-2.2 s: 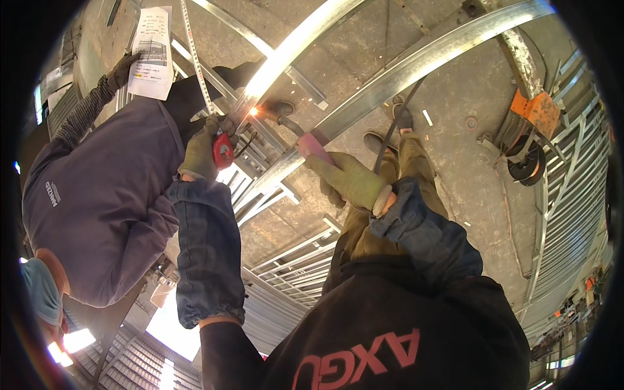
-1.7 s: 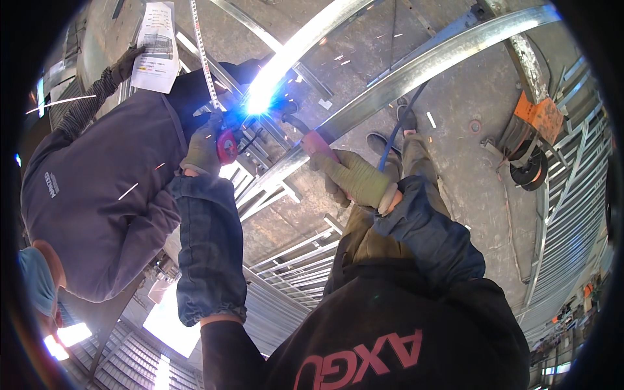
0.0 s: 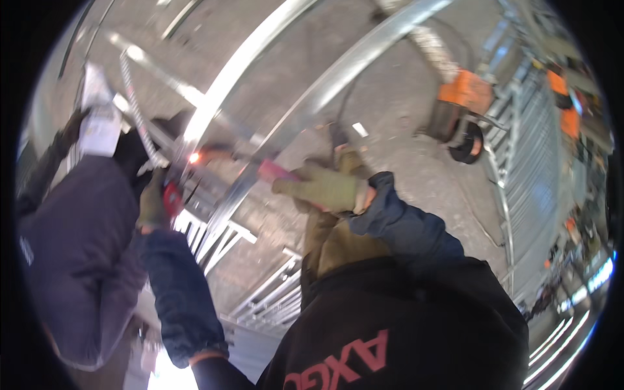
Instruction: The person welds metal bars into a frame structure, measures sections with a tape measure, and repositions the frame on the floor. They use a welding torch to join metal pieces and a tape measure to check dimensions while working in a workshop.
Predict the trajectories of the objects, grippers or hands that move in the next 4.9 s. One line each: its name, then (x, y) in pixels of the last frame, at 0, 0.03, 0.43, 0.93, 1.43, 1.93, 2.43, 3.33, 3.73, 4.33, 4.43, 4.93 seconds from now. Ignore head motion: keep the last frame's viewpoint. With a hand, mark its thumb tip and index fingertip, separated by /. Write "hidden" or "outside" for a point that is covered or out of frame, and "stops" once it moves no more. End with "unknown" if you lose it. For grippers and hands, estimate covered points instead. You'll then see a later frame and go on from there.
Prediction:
welding torch with red handle: (273, 173) (280, 172) (422, 149) (468, 165) (516, 127) (516, 153) (513, 102) (467, 78) (452, 85) (461, 83) (461, 84) (504, 82)
red tape measure: (172, 198) (171, 197) (186, 179) (318, 241) (466, 201) (490, 186) (496, 146) (494, 95) (481, 109) (480, 111) (477, 115) (528, 92)
orange wire feeder with spool: (461, 109) (461, 109) (461, 109) (461, 109) (461, 109) (461, 109) (461, 109) (456, 100) (453, 107) (457, 101) (461, 96) (500, 84)
left hand: (163, 165)/(174, 165) (160, 166)/(173, 166) (166, 153)/(180, 160) (318, 215)/(327, 211) (485, 174)/(471, 179) (503, 184)/(494, 176) (508, 125)/(504, 136) (482, 84)/(487, 98) (473, 96)/(470, 110) (472, 98)/(475, 109) (472, 103)/(474, 113) (530, 82)/(525, 91)
right hand: (278, 182)/(289, 196) (283, 185)/(295, 197) (404, 163)/(397, 171) (460, 161)/(446, 158) (513, 126)/(498, 120) (521, 142)/(513, 153) (520, 109)/(506, 105) (470, 69)/(469, 70) (459, 76)/(459, 78) (461, 74)/(463, 75) (464, 71)/(467, 68) (502, 64)/(493, 66)

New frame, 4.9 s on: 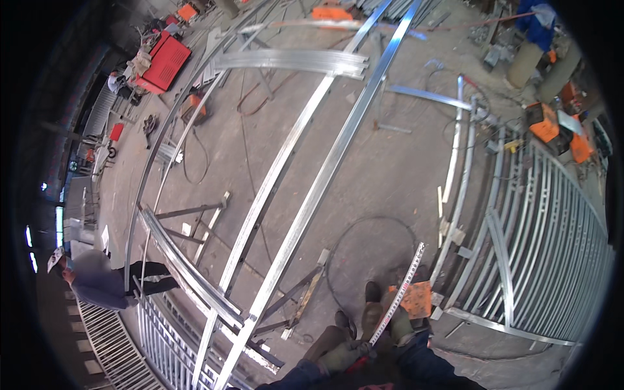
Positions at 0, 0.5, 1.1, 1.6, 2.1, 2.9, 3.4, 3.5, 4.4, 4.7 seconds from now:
welding torch with red handle: (388, 320) (431, 243) (415, 135) (371, 33) (345, 93) (339, 111) (353, 98) (358, 91) (345, 94) (347, 98)
red tape measure: (359, 362) (353, 318) (296, 274) (305, 262) (304, 268) (286, 284) (297, 269) (303, 264) stops
large welded metal frame: (327, 171) (327, 171) (327, 171) (327, 171) (336, 187) (344, 172) (335, 196) (340, 192) stops
left hand: (370, 346)/(373, 351) (362, 294)/(372, 299) (284, 250)/(296, 253) (281, 245)/(298, 247) (280, 257)/(291, 256) (266, 266)/(283, 268) (277, 258)/(290, 255) (280, 257)/(291, 254) (277, 256)/(286, 253) (274, 259)/(286, 255)
right hand: (386, 300)/(377, 305) (415, 250)/(410, 255) (397, 149)/(393, 151) (360, 51)/(362, 55) (343, 106)/(349, 111) (336, 119)/(342, 124) (347, 110)/(352, 113) (347, 108)/(354, 113) (342, 107)/(348, 113) (344, 111)/(349, 115)

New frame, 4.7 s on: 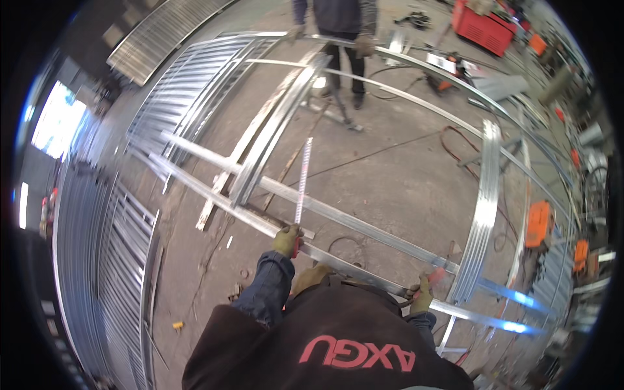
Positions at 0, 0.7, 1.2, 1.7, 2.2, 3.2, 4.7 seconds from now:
red tape measure: (295, 246) (289, 243) (289, 245) (283, 241) (274, 235) (286, 245) (288, 246)
left hand: (297, 223)/(301, 230) (291, 222)/(295, 230) (291, 221)/(296, 231) (287, 219)/(292, 227) (280, 211)/(286, 223) (288, 224)/(292, 228) (295, 226)/(299, 235)

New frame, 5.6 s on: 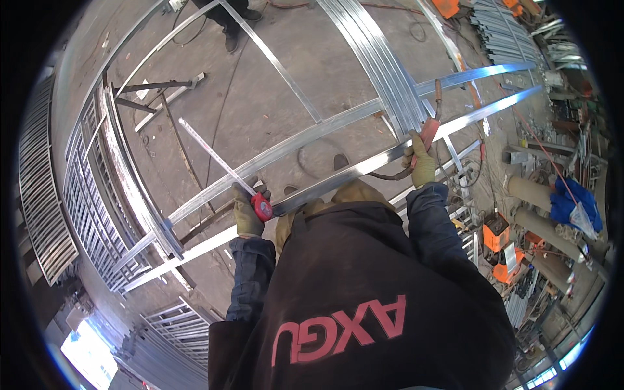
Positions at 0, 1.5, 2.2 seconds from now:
welding torch with red handle: (429, 132) (444, 127) (450, 131)
red tape measure: (261, 206) (284, 124) (260, 143)
large welded metal frame: (336, 180) (338, 187) (337, 199)
short metal crossbar: (273, 60) (259, 63) (250, 88)
left hand: (232, 185)/(255, 179) (290, 92)/(294, 103) (273, 112)/(277, 125)
right hand: (416, 137)/(411, 138) (437, 128)/(429, 132) (444, 132)/(436, 133)

